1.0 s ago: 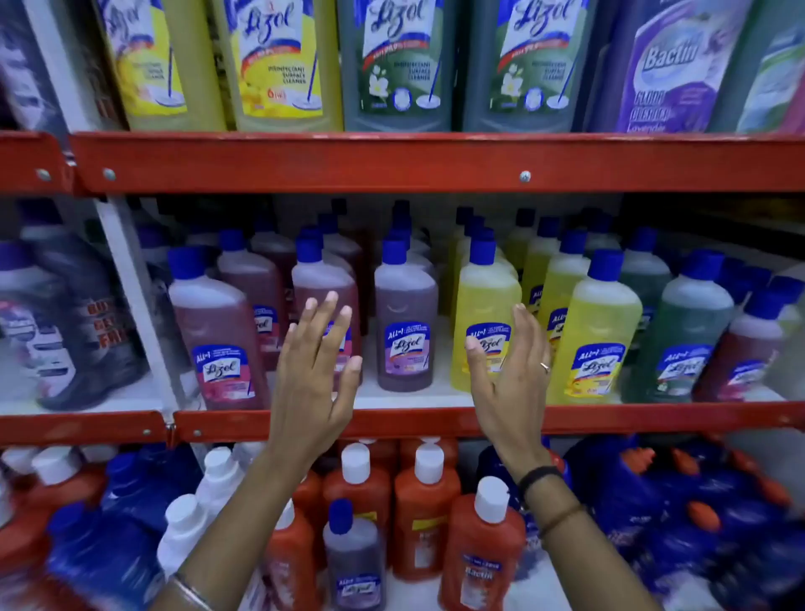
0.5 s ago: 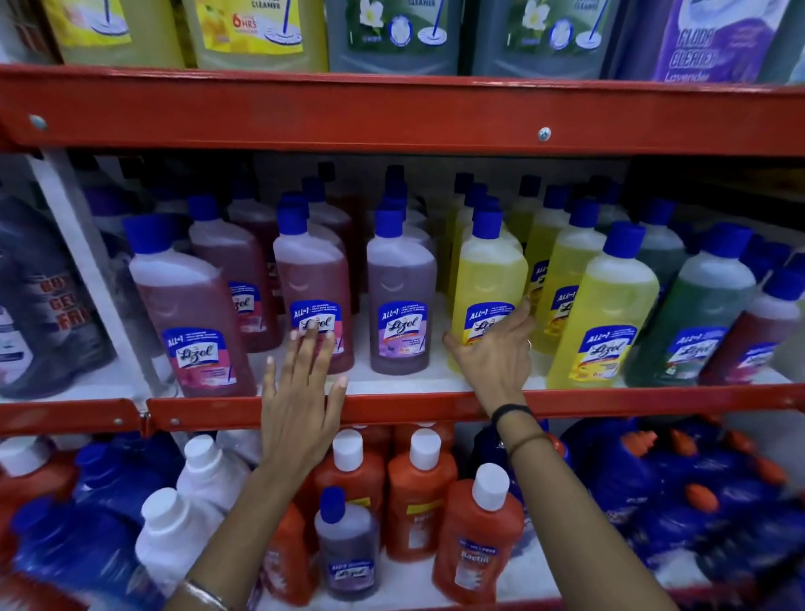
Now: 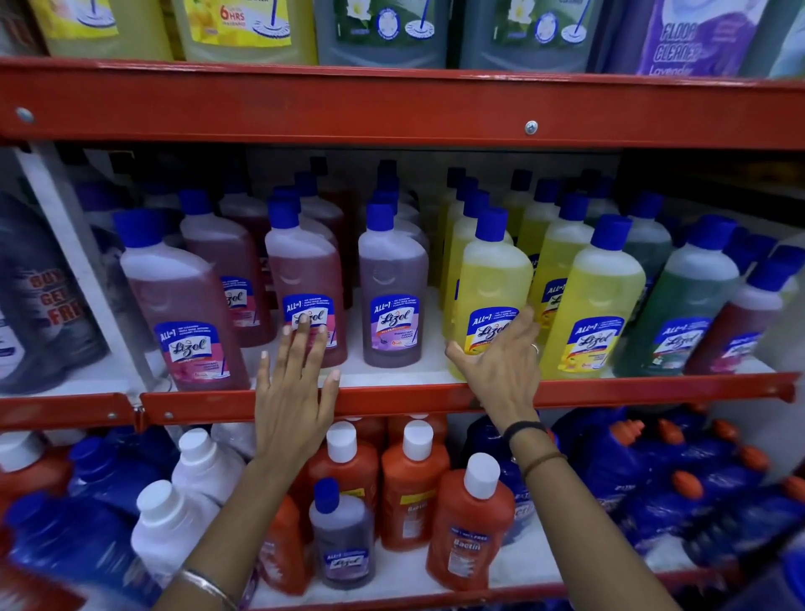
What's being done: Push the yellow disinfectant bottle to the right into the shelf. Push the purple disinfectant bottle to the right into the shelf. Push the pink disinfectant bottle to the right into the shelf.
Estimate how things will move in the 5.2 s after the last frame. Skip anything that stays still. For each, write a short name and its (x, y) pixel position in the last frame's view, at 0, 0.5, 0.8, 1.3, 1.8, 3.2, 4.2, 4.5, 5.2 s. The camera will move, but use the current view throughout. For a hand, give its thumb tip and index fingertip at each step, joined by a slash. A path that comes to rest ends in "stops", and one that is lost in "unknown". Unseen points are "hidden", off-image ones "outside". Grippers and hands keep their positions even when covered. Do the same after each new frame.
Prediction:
purple Lizol disinfectant bottle: (392, 291) (392, 291) (392, 291) (397, 286) (401, 300) (401, 307) (401, 307) (401, 307) (393, 307)
pink Lizol disinfectant bottle: (306, 289) (306, 289) (306, 289) (306, 289) (306, 289) (297, 301) (295, 309) (288, 310) (288, 310)
left hand: (332, 373)/(321, 330) (333, 384)/(317, 339) (320, 402)/(304, 355) (324, 403)/(306, 354) (321, 409)/(305, 357) (237, 441)/(228, 390) (278, 399)/(262, 347) (277, 394)/(260, 347) (381, 390)/(356, 330)
right hand: (449, 341)/(528, 304) (453, 354)/(534, 317) (387, 360)/(434, 324) (357, 329)/(430, 294) (361, 350)/(441, 313) (259, 352)/(345, 301) (350, 349)/(334, 337) (352, 349)/(334, 341) (449, 346)/(429, 328)

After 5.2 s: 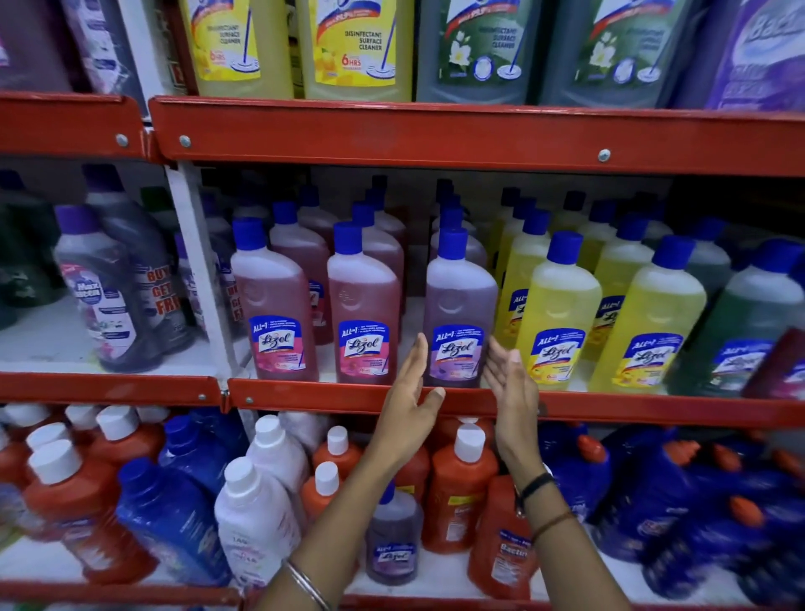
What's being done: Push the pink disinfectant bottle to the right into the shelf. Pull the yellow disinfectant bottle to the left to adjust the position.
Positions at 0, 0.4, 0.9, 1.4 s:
left hand: (443, 389)/(422, 333) (442, 389)/(426, 334) (541, 400)/(513, 346) (529, 396)/(508, 340)
right hand: (512, 352)/(489, 336) (520, 352)/(491, 338) (627, 360)/(596, 336) (646, 356)/(586, 340)

